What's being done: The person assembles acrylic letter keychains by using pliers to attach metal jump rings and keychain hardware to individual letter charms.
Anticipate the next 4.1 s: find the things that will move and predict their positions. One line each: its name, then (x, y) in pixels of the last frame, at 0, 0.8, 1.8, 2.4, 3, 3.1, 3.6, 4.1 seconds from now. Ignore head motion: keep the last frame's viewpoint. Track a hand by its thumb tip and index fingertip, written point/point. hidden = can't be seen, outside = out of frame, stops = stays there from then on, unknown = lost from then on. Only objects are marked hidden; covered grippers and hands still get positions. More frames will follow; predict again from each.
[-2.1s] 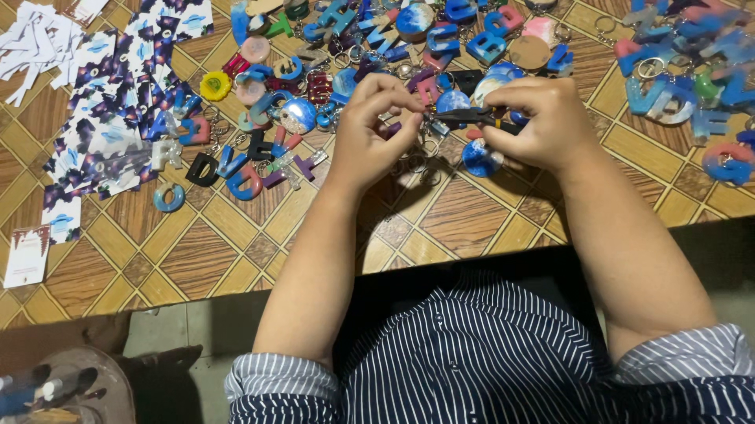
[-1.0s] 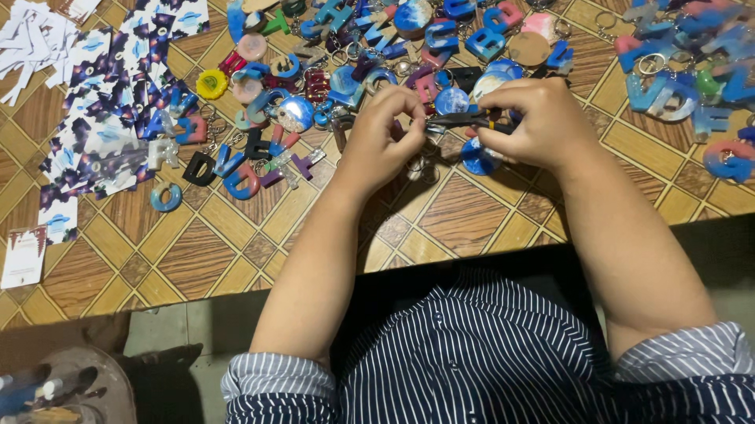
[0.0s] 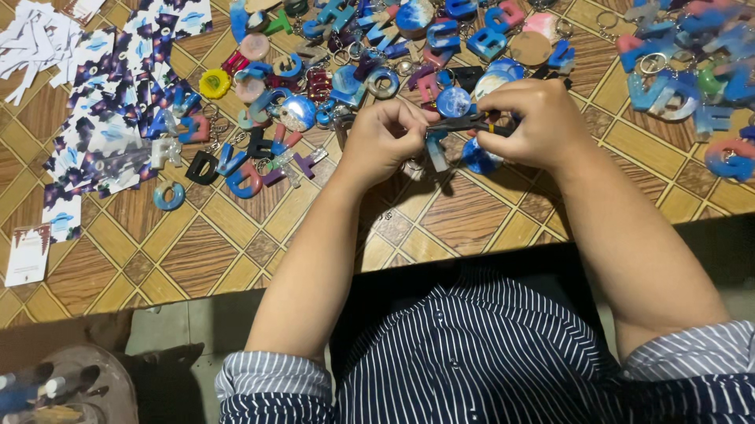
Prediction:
blue and clear letter charm: (435, 151) (437, 155) (442, 153) (443, 128) hidden hidden hidden hidden
metal key ring with chain: (413, 167) (414, 173) (420, 168) (427, 164) (430, 168) (430, 168) (429, 167) hidden
left hand: (424, 130)/(415, 134) (428, 131)/(412, 140) (431, 131)/(423, 134) (430, 118)/(430, 115) (430, 117)/(430, 114) (433, 116)/(431, 116) (429, 128)/(432, 118) (438, 126)/(430, 125)
right hand: (482, 133)/(476, 114) (482, 129)/(480, 108) (486, 119)/(492, 105) (492, 116)/(492, 93) (455, 123)/(454, 112) (457, 121)/(456, 111) (454, 124)/(453, 116) (455, 121)/(458, 112)

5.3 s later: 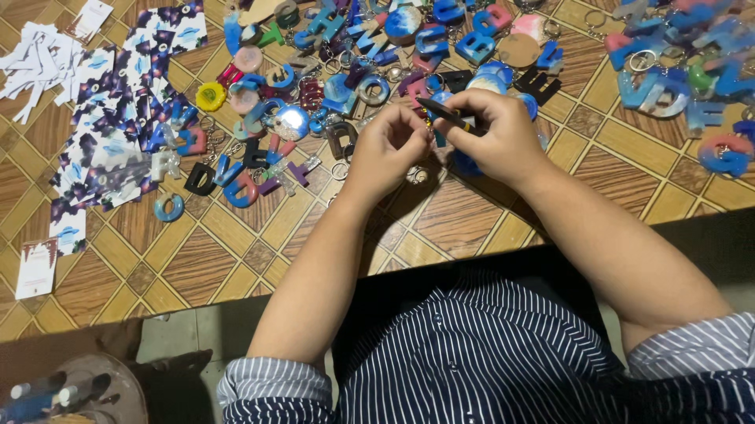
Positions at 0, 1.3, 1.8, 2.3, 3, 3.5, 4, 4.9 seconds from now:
black needle-nose pliers: (448, 114) (449, 120) (461, 100) (468, 86) (469, 88) (468, 93) (462, 95) (451, 112)
blue and clear letter charm: hidden hidden (444, 128) (444, 125) (443, 136) (440, 125) (436, 122) (439, 144)
left hand: (426, 133)/(426, 131) (434, 141)/(411, 107) (432, 135)/(421, 121) (434, 137)/(431, 131) (436, 143)/(434, 142) (427, 133)/(426, 130) (416, 117)/(416, 114) (429, 131)/(428, 124)
right hand: (443, 124)/(443, 112) (442, 126)/(446, 112) (443, 115)/(458, 105) (447, 114)/(458, 107) (449, 125)/(454, 115) (444, 123)/(455, 111) (448, 128)/(447, 109) (442, 140)/(441, 118)

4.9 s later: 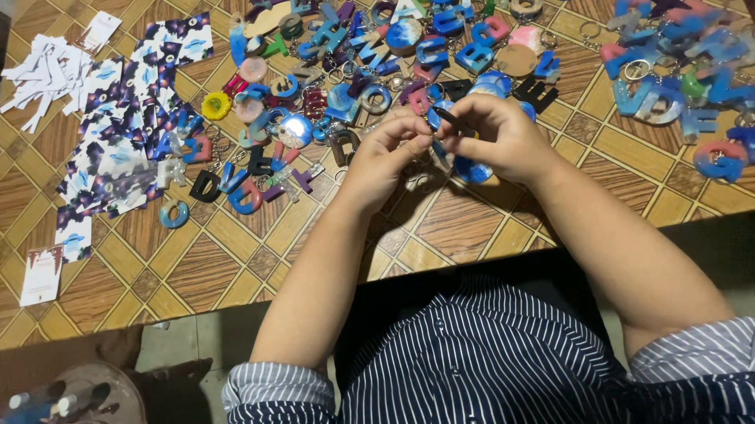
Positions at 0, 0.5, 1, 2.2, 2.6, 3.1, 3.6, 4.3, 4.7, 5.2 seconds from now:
black needle-nose pliers: (452, 119) (452, 127) (447, 135) (463, 117) (463, 116) (471, 118) (471, 122) (467, 129) (465, 133) (464, 139)
blue and clear letter charm: (440, 151) (444, 159) hidden hidden hidden hidden hidden (430, 151) (429, 157) (433, 168)
left hand: (430, 137)/(430, 131) (437, 144)/(437, 138) (440, 145)/(435, 139) (413, 123)/(410, 132) (418, 124)/(416, 130) (422, 127)/(423, 123) (417, 127)/(425, 128) (417, 141)/(424, 144) (416, 150)/(407, 156) (418, 155)/(411, 161)
right hand: (443, 146)/(442, 126) (445, 147)/(442, 128) (450, 145)/(441, 127) (478, 126)/(472, 108) (480, 126)/(474, 107) (484, 124)/(482, 103) (479, 125)/(484, 110) (475, 134)/(477, 116) (473, 139)/(473, 124) (473, 145)/(470, 123)

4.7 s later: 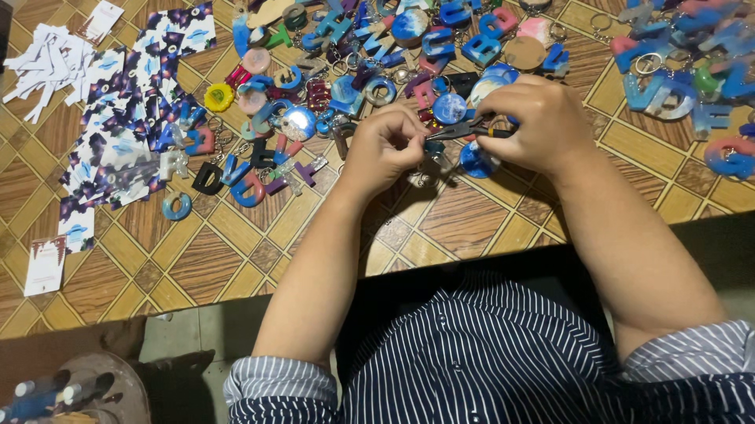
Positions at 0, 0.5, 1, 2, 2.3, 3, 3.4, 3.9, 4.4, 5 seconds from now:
black needle-nose pliers: (471, 127) (469, 133) (467, 133) (469, 131) (478, 111) (468, 117) (475, 109) (473, 123) (454, 117) (452, 117)
blue and clear letter charm: (434, 151) (438, 162) (435, 163) (434, 159) (429, 137) (440, 124) (470, 154) (461, 151) (452, 149) (452, 150)
metal key ring with chain: (418, 178) (417, 180) (413, 180) (413, 177) (410, 171) (417, 169) (416, 171) (395, 159) (409, 163) (410, 166)
left hand: (421, 143)/(412, 149) (423, 149)/(416, 155) (420, 146)/(410, 154) (419, 144)/(412, 151) (415, 127)/(410, 139) (425, 126)/(423, 130) (419, 121)/(419, 125) (389, 99)/(394, 110) (409, 109)/(407, 112) (407, 108)/(405, 111)
right hand: (478, 133)/(479, 118) (479, 139)/(476, 117) (474, 136)/(477, 118) (479, 127)/(490, 119) (494, 124)/(491, 101) (460, 126)/(465, 111) (470, 123)/(474, 108) (474, 138)/(481, 117) (451, 129)/(460, 108) (447, 130)/(457, 111)

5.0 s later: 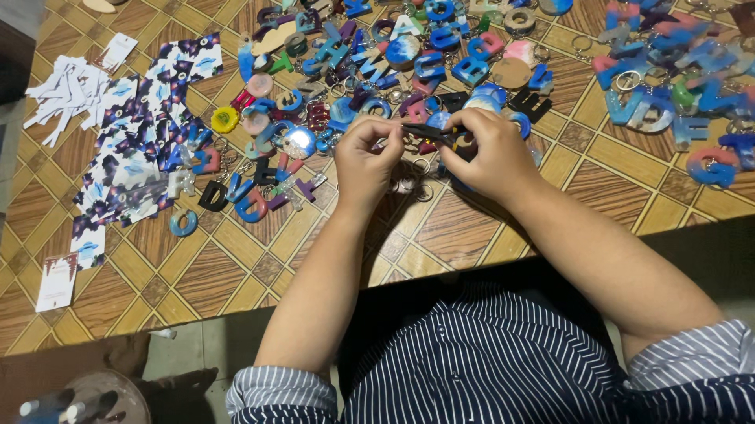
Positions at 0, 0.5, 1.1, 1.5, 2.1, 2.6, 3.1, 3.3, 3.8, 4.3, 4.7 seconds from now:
black needle-nose pliers: (442, 134) (442, 141) (445, 133) (444, 132) (440, 135) (440, 144) (443, 145) (444, 144) (443, 137) (455, 125) (455, 122)
metal key ring with chain: (405, 180) (409, 155) (407, 150) (405, 147) (398, 144) hidden hidden hidden hidden hidden (311, 228)
left hand: (400, 127)/(398, 130) (405, 136)/(401, 138) (408, 133)/(407, 123) (407, 133)/(406, 124) (400, 129)/(403, 126) (404, 135)/(410, 136) (406, 140)/(414, 139) (404, 138)/(413, 142) (403, 133)/(407, 129) (378, 125)/(384, 115) (306, 196)/(308, 195)
right hand: (439, 146)/(448, 129) (442, 146)/(452, 134) (448, 138)/(461, 127) (445, 139)/(460, 127) (448, 148)/(450, 127) (444, 144)/(454, 133) (447, 145)/(457, 135) (450, 142)/(457, 134) (452, 143)/(457, 124) (463, 135)/(466, 113) (459, 134)/(471, 113)

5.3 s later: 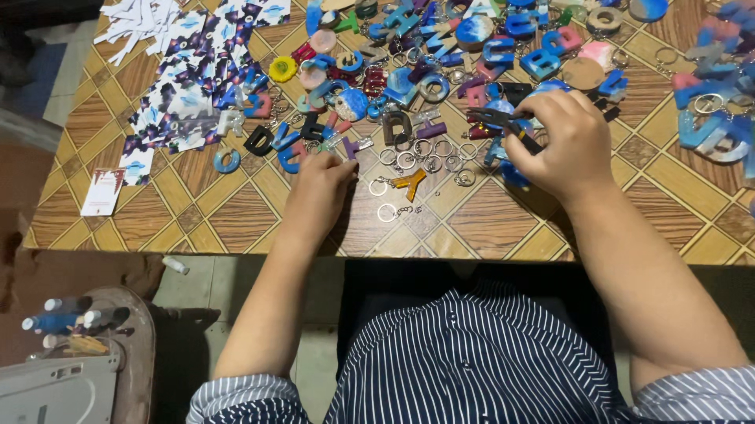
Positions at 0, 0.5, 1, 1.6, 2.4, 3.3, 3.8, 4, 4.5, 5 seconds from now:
black needle-nose pliers: (504, 121) (503, 122) (503, 123) (517, 114) (541, 100) (509, 182) (515, 181) (527, 166) (522, 173) (518, 170)
blue and clear letter charm: (494, 152) (493, 153) (493, 153) (496, 151) (510, 113) (502, 125) (499, 124) stops
small metal jump ring: (419, 210) (419, 210) (419, 210) (415, 191) (454, 88) (480, 127) (478, 124) stops
left hand: (352, 177)/(357, 168) (405, 213)/(408, 204) (411, 216)/(412, 205) (411, 194)/(412, 190) (452, 88)/(454, 83) (481, 126)/(477, 118) (470, 121)/(468, 114) stops
right hand: (510, 130)/(518, 114) (508, 131)/(517, 115) (511, 131)/(518, 115) (522, 127)/(527, 109) (525, 126)/(538, 103) (509, 141)/(513, 144) (512, 145)/(514, 146) (516, 128)/(520, 137) (512, 132)/(518, 141) (507, 133)/(511, 142)

